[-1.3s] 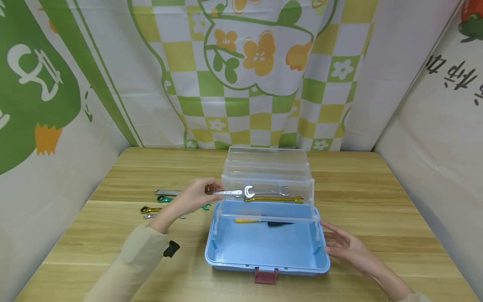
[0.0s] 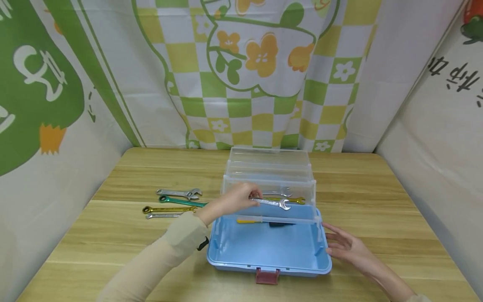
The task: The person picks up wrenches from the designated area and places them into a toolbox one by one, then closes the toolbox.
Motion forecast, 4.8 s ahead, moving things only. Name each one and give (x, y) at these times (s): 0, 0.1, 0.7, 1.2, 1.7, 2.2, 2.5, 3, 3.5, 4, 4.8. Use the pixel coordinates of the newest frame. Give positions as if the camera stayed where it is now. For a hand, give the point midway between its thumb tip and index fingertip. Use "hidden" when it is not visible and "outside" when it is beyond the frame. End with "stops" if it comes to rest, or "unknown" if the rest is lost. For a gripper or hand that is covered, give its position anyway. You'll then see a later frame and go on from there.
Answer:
left hand: (254, 201) (255, 202) (259, 206) (260, 207) (262, 206) (261, 206) (260, 205) (258, 203) (252, 201) (237, 198) (200, 202)

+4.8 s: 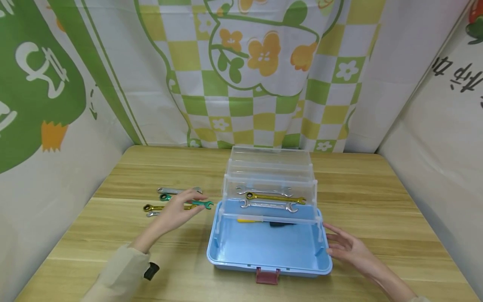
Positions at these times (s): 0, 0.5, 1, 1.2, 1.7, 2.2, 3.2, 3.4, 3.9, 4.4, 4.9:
small silver wrench: (154, 214) (154, 214) (154, 214) (154, 214) (171, 213) (171, 214) (172, 213) (173, 213) (173, 213) (170, 211) (169, 207)
left hand: (201, 201) (187, 205) (175, 209) (172, 210) (169, 211) (168, 212) (169, 213) (169, 213) (168, 213) (165, 213) (166, 209)

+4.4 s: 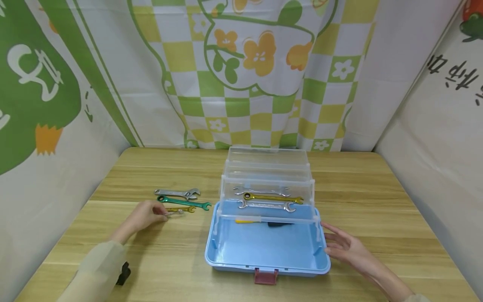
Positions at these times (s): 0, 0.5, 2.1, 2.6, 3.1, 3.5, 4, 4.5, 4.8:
small silver wrench: (165, 214) (165, 210) (198, 197) (216, 193) (232, 192) (249, 193) (259, 201) (256, 210) (256, 212)
left hand: (163, 215) (163, 211) (192, 197) (208, 194) (227, 192) (242, 193) (253, 200) (253, 208) (252, 212)

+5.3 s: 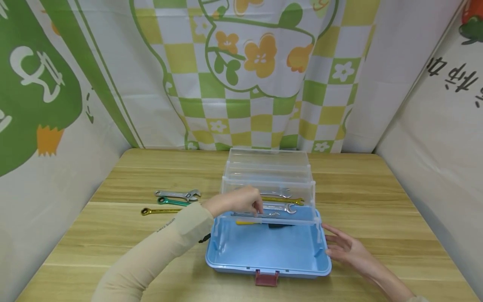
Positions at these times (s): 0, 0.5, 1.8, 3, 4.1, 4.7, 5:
left hand: (253, 214) (252, 213) (250, 207) (207, 202) (179, 206) (171, 208) (171, 208)

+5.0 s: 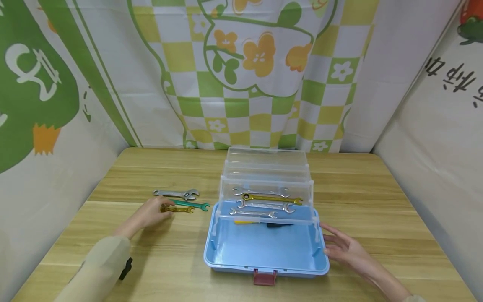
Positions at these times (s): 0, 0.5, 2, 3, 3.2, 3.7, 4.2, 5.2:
gold ratcheting wrench: (169, 209) (171, 209) (171, 212) (173, 205) (176, 202) (185, 194) (194, 181) (228, 167)
left hand: (169, 207) (170, 209) (168, 211) (168, 206) (172, 203) (180, 194) (189, 182) (222, 167)

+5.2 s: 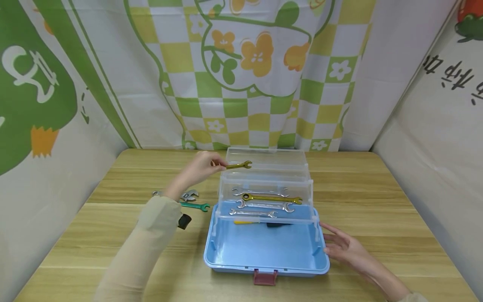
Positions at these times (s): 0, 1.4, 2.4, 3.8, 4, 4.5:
gold ratcheting wrench: (227, 167) (258, 175) stops
left hand: (221, 167) (253, 174) (258, 174) (259, 169) (256, 167) (235, 169)

